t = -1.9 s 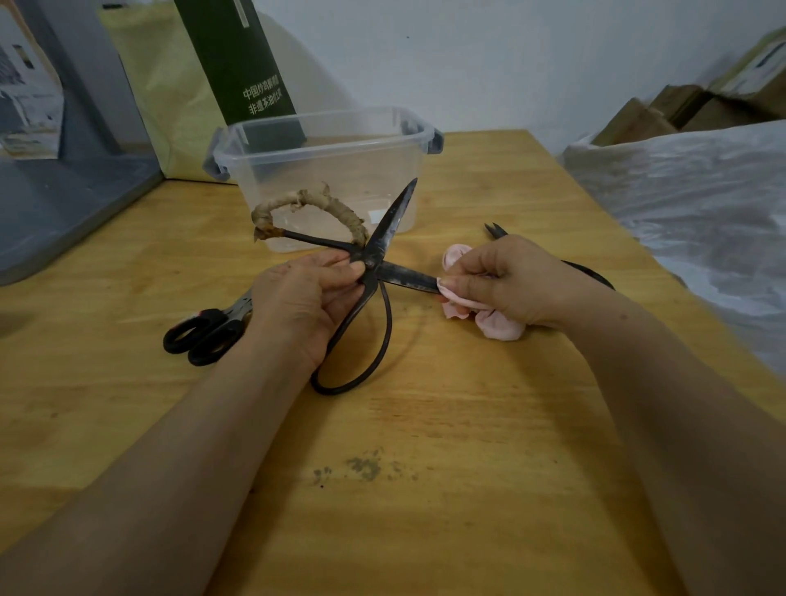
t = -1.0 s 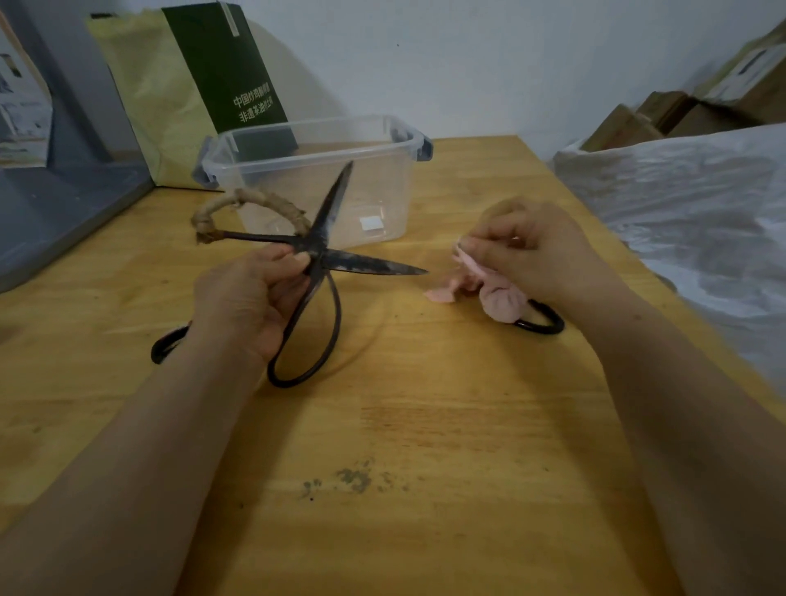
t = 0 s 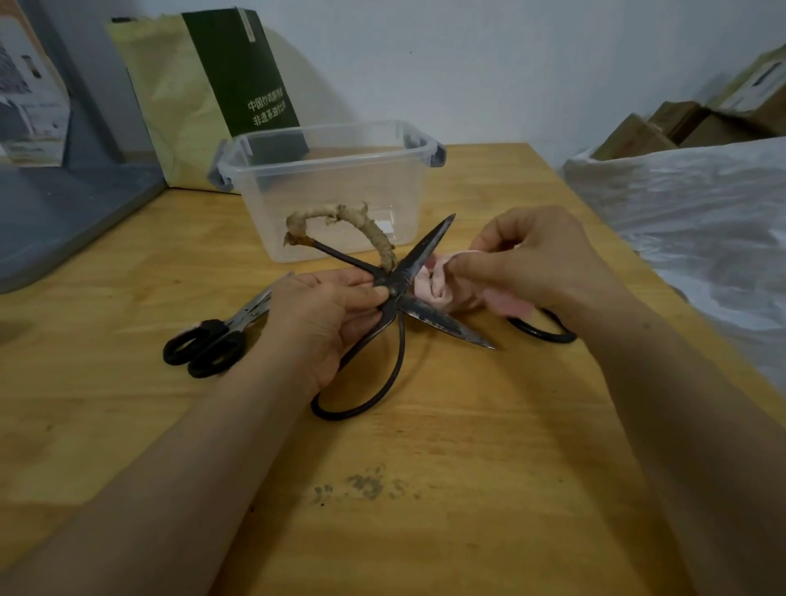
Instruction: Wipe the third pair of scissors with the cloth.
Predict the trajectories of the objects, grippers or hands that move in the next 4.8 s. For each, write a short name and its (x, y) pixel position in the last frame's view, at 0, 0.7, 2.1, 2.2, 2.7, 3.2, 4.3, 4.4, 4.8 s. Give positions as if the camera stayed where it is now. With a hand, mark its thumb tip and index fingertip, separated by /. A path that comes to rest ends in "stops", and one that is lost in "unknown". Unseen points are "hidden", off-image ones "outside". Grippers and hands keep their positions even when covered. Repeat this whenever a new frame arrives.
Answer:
large iron scissors with wrapped handle: (394, 291) (403, 282) (403, 283) (406, 285) (403, 282) (392, 280) stops
pink cloth: (452, 285) (441, 321) (451, 323) (453, 326) (448, 326) (457, 330) (465, 332) stops
left hand: (390, 295)/(381, 276) (398, 286)/(398, 263) (398, 284)/(395, 261) (401, 286)/(397, 263) (397, 285)/(392, 261) (385, 282)/(378, 260) (383, 276)/(376, 255) (393, 280)/(387, 256) (383, 278)/(375, 254)
right hand: (446, 261)/(467, 259) (424, 275)/(417, 285) (419, 293)/(417, 283) (417, 297)/(420, 287) (409, 300)/(418, 291) (418, 301)/(423, 292) (423, 304)/(429, 300) (416, 294)/(425, 293) (414, 302)/(423, 298)

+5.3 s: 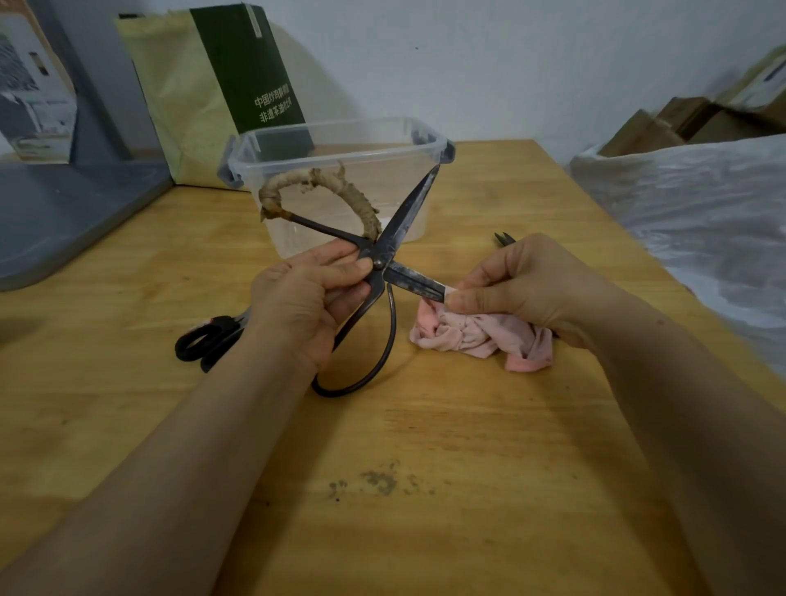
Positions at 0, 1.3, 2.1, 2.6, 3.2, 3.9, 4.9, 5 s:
large iron scissors with wrapped handle: (378, 263) (415, 315) (414, 307) (421, 290) (431, 286) (444, 287) (446, 300) (431, 290)
pink cloth: (481, 333) (435, 318) (435, 307) (451, 288) (460, 280) (474, 268) (538, 234) (537, 239)
left hand: (372, 265)/(361, 244) (415, 328)/(400, 300) (417, 321)/(414, 291) (425, 307)/(428, 268) (437, 304)/(436, 258) (447, 306)/(443, 258) (445, 317)/(441, 274) (431, 304)/(430, 266)
right hand: (447, 307)/(448, 300) (407, 306)/(411, 303) (419, 293)/(411, 278) (438, 271)/(440, 271) (442, 246)/(445, 254) (464, 223)/(465, 224) (547, 189)/(556, 184) (535, 210)/(546, 188)

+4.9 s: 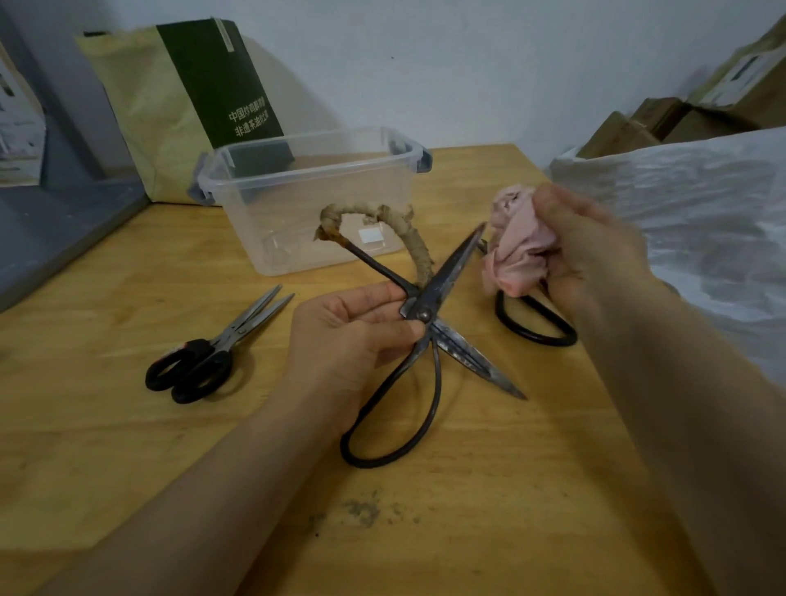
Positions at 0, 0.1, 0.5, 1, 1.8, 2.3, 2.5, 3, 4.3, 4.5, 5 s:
large iron scissors with wrapped handle: (425, 315) (409, 304) (396, 296) (393, 297) (407, 300) (395, 291) (393, 293) (400, 298) (405, 299) stops
pink cloth: (517, 241) (515, 247) (463, 323) (438, 323) (444, 307) (439, 300) (431, 314) (439, 298) (448, 316) (455, 315) (450, 308)
left hand: (425, 332)/(419, 288) (410, 320)/(407, 280) (396, 313)/(391, 276) (396, 315)/(394, 273) (408, 317)/(406, 272) (396, 308)/(390, 272) (397, 309)/(391, 271) (406, 311)/(403, 271) (409, 312)/(408, 269) (411, 311)/(409, 269) (404, 309)/(400, 268)
right hand: (523, 196)/(532, 190) (512, 217)/(521, 195) (411, 261)/(417, 249) (410, 269)/(411, 263) (419, 248)/(437, 247) (426, 247)/(422, 257) (398, 293)/(404, 263) (414, 259)/(411, 278) (410, 289)/(410, 277) (426, 296)/(416, 276) (430, 266)/(414, 280)

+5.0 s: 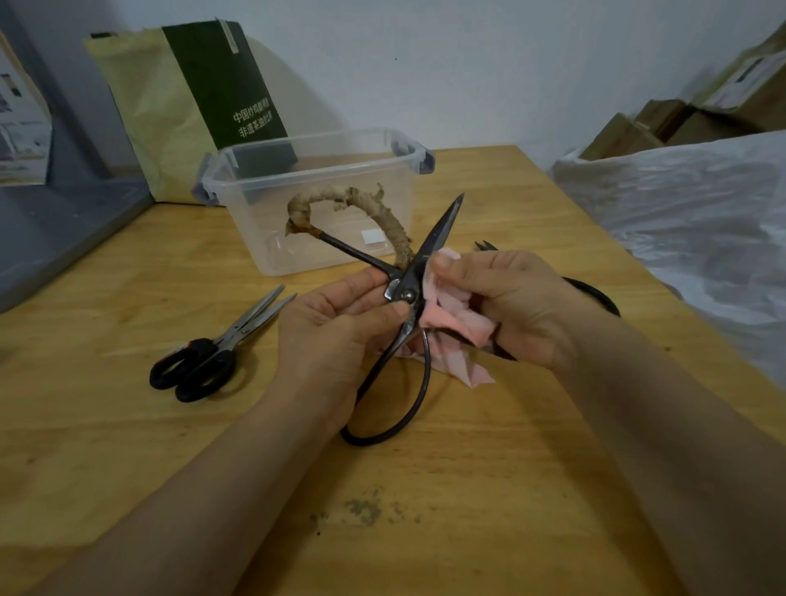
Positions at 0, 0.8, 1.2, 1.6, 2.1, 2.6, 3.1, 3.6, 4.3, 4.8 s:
pink cloth: (452, 310) (442, 295) (442, 296) (467, 308) (450, 307) (449, 313) (455, 308) (457, 309) (452, 319) (452, 317)
right hand: (433, 267)/(417, 281) (421, 268)/(414, 277) (422, 267)/(413, 276) (442, 293)/(443, 279) (448, 272)/(436, 273) (423, 271)/(425, 275) (430, 260)/(435, 270) (433, 258)/(439, 268) (421, 283)/(428, 277) (416, 272)/(425, 278)

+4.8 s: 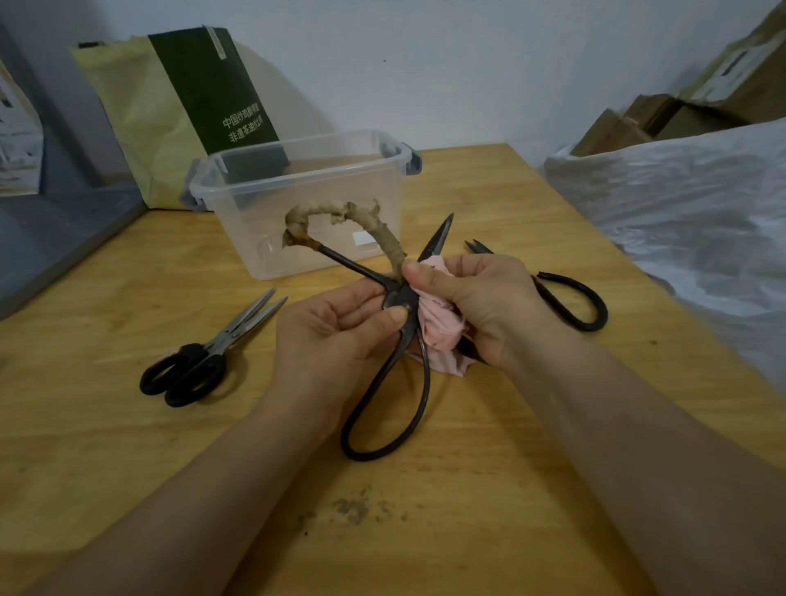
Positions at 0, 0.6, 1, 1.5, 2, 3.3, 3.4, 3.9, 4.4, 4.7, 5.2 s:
pink cloth: (438, 316) (431, 312) (431, 328) (429, 324) (432, 308) (449, 303) (441, 314) (448, 302) (446, 304) (443, 316) (444, 316)
right hand: (401, 272)/(411, 278) (417, 266)/(404, 289) (397, 294)/(400, 299) (402, 302)/(394, 295) (419, 253)/(401, 276) (418, 256)/(409, 272) (412, 280)/(402, 291) (429, 248)/(411, 265) (418, 255)/(420, 276) (408, 272)/(408, 285) (409, 280)/(408, 288)

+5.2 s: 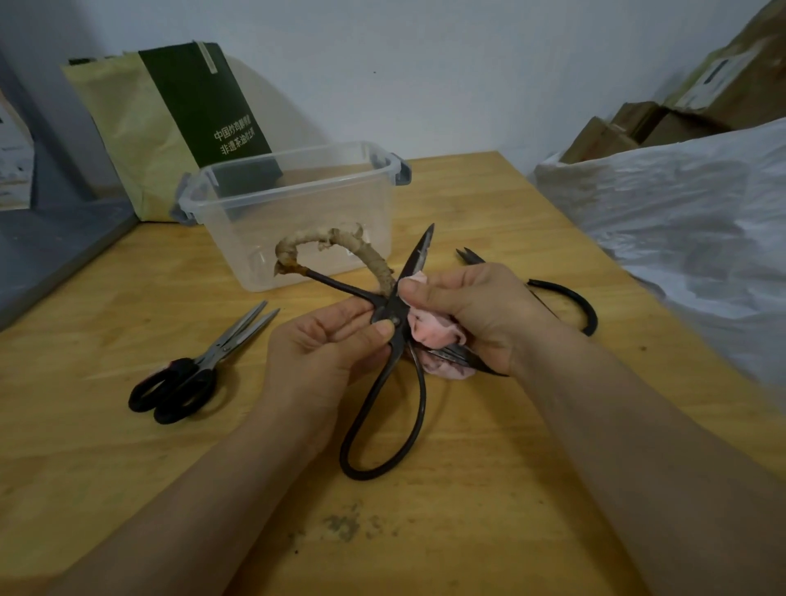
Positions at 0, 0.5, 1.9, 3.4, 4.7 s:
pink cloth: (435, 327) (439, 318) (451, 303) (446, 310) (438, 315)
left hand: (388, 329)/(388, 299) (394, 328)/(392, 297) (385, 324)/(377, 294) (377, 324)/(373, 294) (398, 339)/(397, 307)
right hand: (399, 291)/(399, 299) (408, 273)/(406, 286) (441, 255)/(433, 268) (421, 272)/(426, 268) (417, 273)/(408, 282)

